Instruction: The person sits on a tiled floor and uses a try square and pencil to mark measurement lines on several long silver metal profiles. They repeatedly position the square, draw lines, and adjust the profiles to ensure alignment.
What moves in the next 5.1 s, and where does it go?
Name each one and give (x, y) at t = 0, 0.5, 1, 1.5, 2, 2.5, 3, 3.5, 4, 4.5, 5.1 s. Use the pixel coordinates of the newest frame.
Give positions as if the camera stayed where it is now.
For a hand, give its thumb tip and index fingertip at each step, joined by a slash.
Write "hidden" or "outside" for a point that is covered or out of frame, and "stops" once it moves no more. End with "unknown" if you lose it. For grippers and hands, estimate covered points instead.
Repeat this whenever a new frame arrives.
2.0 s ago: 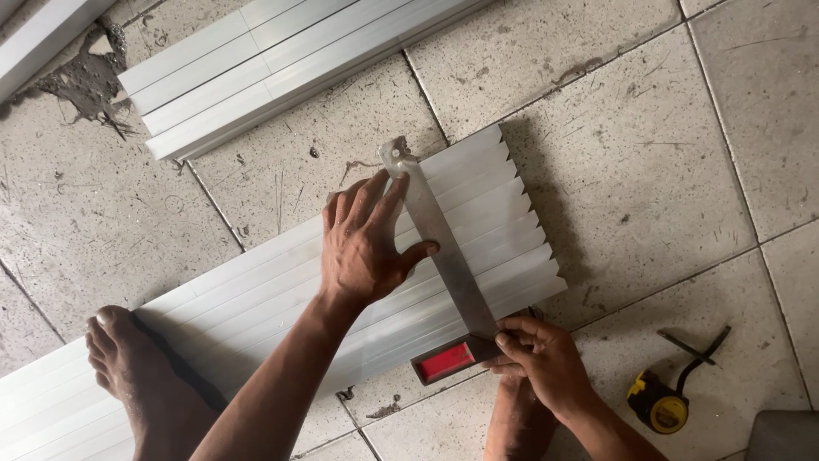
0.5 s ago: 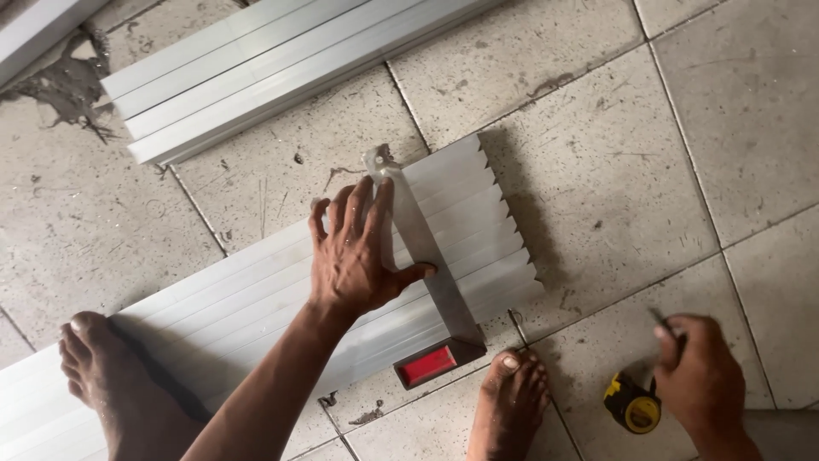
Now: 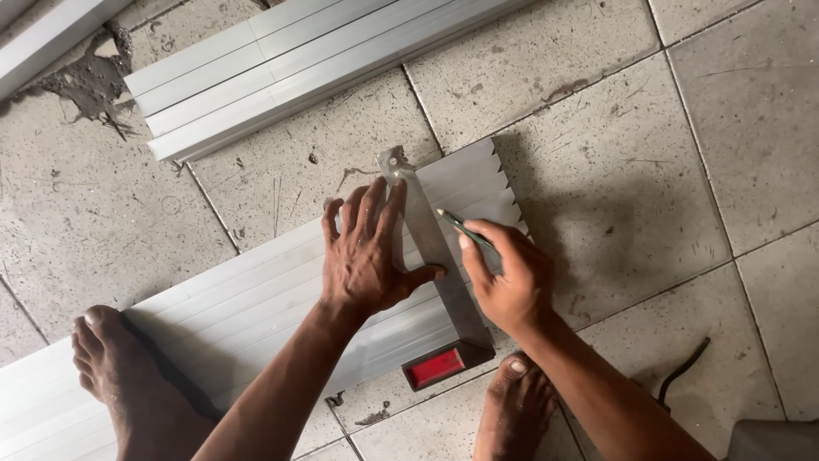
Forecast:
steel try square with red handle: (450, 284) (451, 289) (450, 287) (449, 285) (580, 260) (689, 437) outside (396, 408) outside (185, 361) (221, 342)
dark green pencil: (467, 232) (437, 211) (504, 353) (529, 353) (534, 423) outside outside outside hidden hidden hidden
left hand: (438, 277)/(401, 180) (436, 277)/(402, 182) (445, 276)/(400, 184) (443, 275)/(399, 182) (338, 196)/(280, 108) (62, 376)/(112, 355) (140, 353)/(94, 325) (116, 348)/(83, 325) outside outside/(242, 460) (260, 430)/(283, 439)
right hand: (464, 242)/(465, 230) (448, 230)/(437, 214) (515, 376)/(513, 354) (501, 356)/(493, 335) (659, 322)/(640, 302) (453, 436)/(422, 407) (173, 451)/(257, 352) (168, 427)/(237, 340) (192, 446)/(245, 353) (169, 365)/(218, 323) (178, 257)/(171, 252)

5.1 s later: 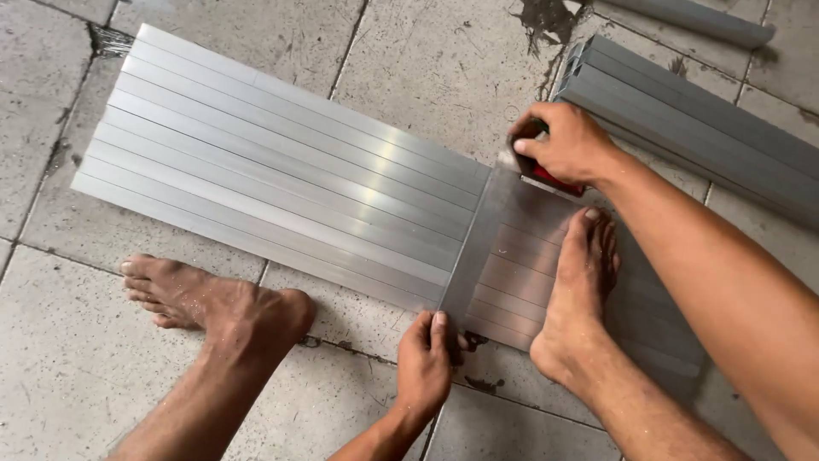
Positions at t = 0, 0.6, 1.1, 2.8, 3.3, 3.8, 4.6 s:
steel try square with red handle: (486, 224) (475, 212) (473, 215) (798, 414) (773, 375) (767, 373) (706, 349)
dark green pencil: hidden hidden hidden outside outside outside (724, 445)
right hand: (519, 146)/(513, 138) (500, 143)/(495, 136) (498, 145)/(494, 137) (658, 251)/(665, 240) (651, 260)/(667, 243) (637, 264)/(670, 238) (699, 430)/(702, 401)

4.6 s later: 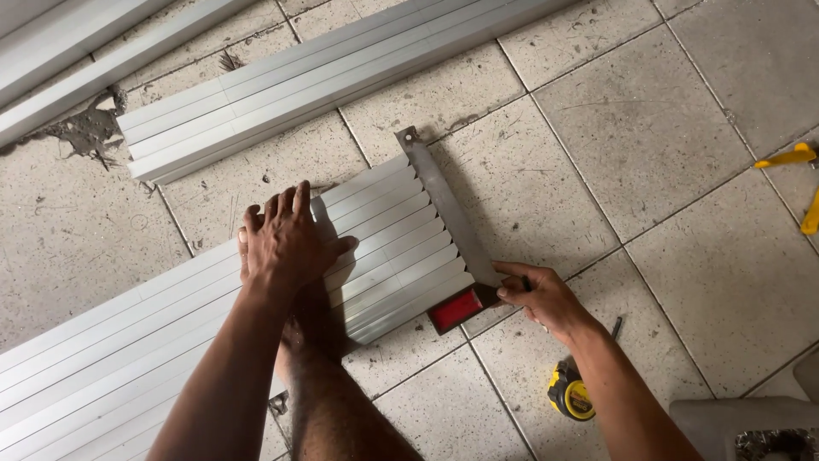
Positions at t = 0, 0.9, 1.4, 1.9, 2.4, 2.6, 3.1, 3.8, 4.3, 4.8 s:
steel try square with red handle: (456, 227) (459, 225) (458, 228) (480, 210) (210, 210) (25, 211) (120, 346) (156, 334) (174, 326) (169, 329)
dark green pencil: (527, 286) (524, 284) (525, 286) hidden hidden hidden hidden hidden hidden (144, 229)
left hand: (360, 238)/(305, 184) (362, 246)/(317, 203) (359, 247)/(316, 199) (125, 256)/(79, 212) outside outside (202, 438)/(224, 431) (207, 427)/(229, 432) (215, 427)/(229, 430) (206, 430)/(219, 436)
right hand: (499, 294)/(493, 265) (498, 292)/(489, 260) (499, 299)/(491, 263) (479, 313)/(445, 263) (55, 334)/(142, 299) (67, 339)/(159, 291) (56, 309)/(113, 280) (115, 261)/(108, 265) (138, 248)/(133, 252) (142, 247)/(135, 252)

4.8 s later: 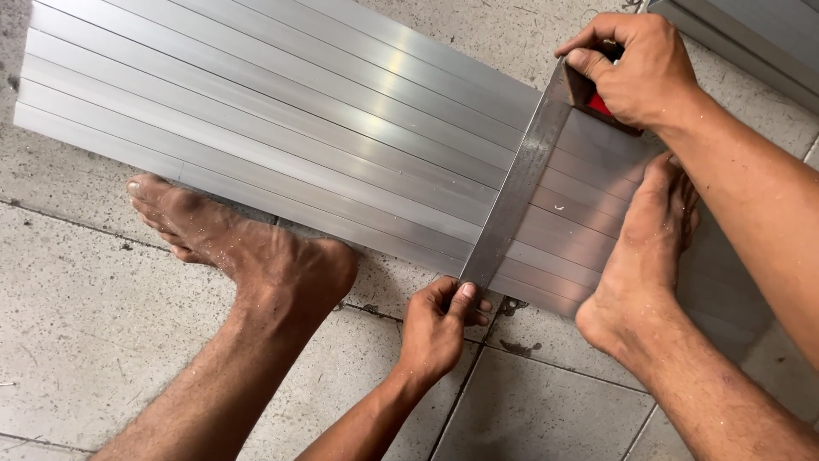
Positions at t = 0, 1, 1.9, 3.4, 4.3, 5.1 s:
steel try square with red handle: (526, 166) (530, 162) (510, 212) (335, 0) (221, 45) (221, 46)
dark green pencil: (612, 47) hidden (518, 148) outside outside outside
left hand: (472, 283)/(479, 300) (471, 283)/(479, 304) (473, 285)/(480, 305) (183, 187)/(221, 229) (169, 176)/(192, 204) (172, 173)/(186, 211)

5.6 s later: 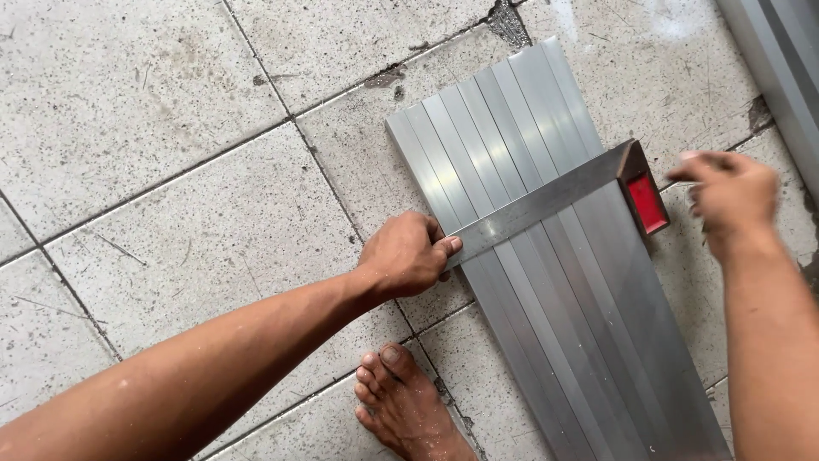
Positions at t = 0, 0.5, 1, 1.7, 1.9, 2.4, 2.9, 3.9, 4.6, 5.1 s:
steel try square with red handle: (557, 195) (618, 160) (609, 170) (587, 184) (582, 183) (568, 194) hidden hidden outside outside
dark green pencil: (717, 163) (516, 188) (506, 199) (661, 121) (692, 135) (673, 163) hidden hidden outside outside
left hand: (462, 238)/(439, 266) (461, 239)/(452, 262) (463, 238)/(449, 261) (467, 238)/(449, 263) (465, 235)/(449, 261) (469, 244)/(446, 269) (253, 85)/(267, 143) outside/(504, 427) outside outside
right hand: (682, 159)/(685, 155) (551, 145)/(534, 162) (518, 166)/(507, 179) (709, 93)/(688, 94) (709, 127)/(688, 145) (648, 155)/(645, 162) outside outside outside outside

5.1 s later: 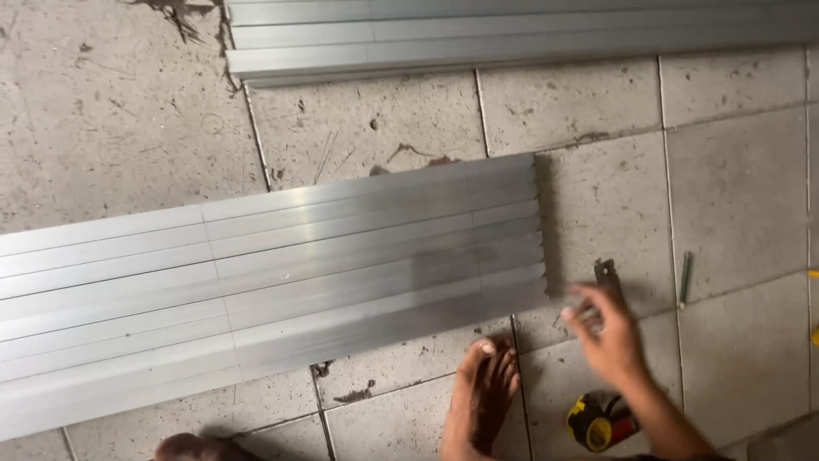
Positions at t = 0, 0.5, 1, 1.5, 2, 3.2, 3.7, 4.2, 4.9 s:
long silver metal profile: (262, 368) (252, 369) (262, 391) (258, 383) stops
long silver metal profile: (260, 350) (260, 350) (260, 350) (248, 330) (260, 363) stops
left hand: (485, 415)/(521, 365) (509, 395)/(525, 350) (504, 399)/(529, 362) (297, 435)/(305, 398) (91, 407)/(73, 402) (505, 386)/(524, 357) (500, 377)/(527, 344) (497, 398)/(526, 358) (503, 405)/(527, 366)
right hand: (573, 309)/(578, 285) (553, 313)/(556, 302) (562, 315)/(565, 323) (563, 290)/(562, 290) (559, 289)/(555, 287) (562, 284)/(561, 274) (555, 267)/(553, 264) (568, 264)/(561, 261) (555, 252)/(556, 251)

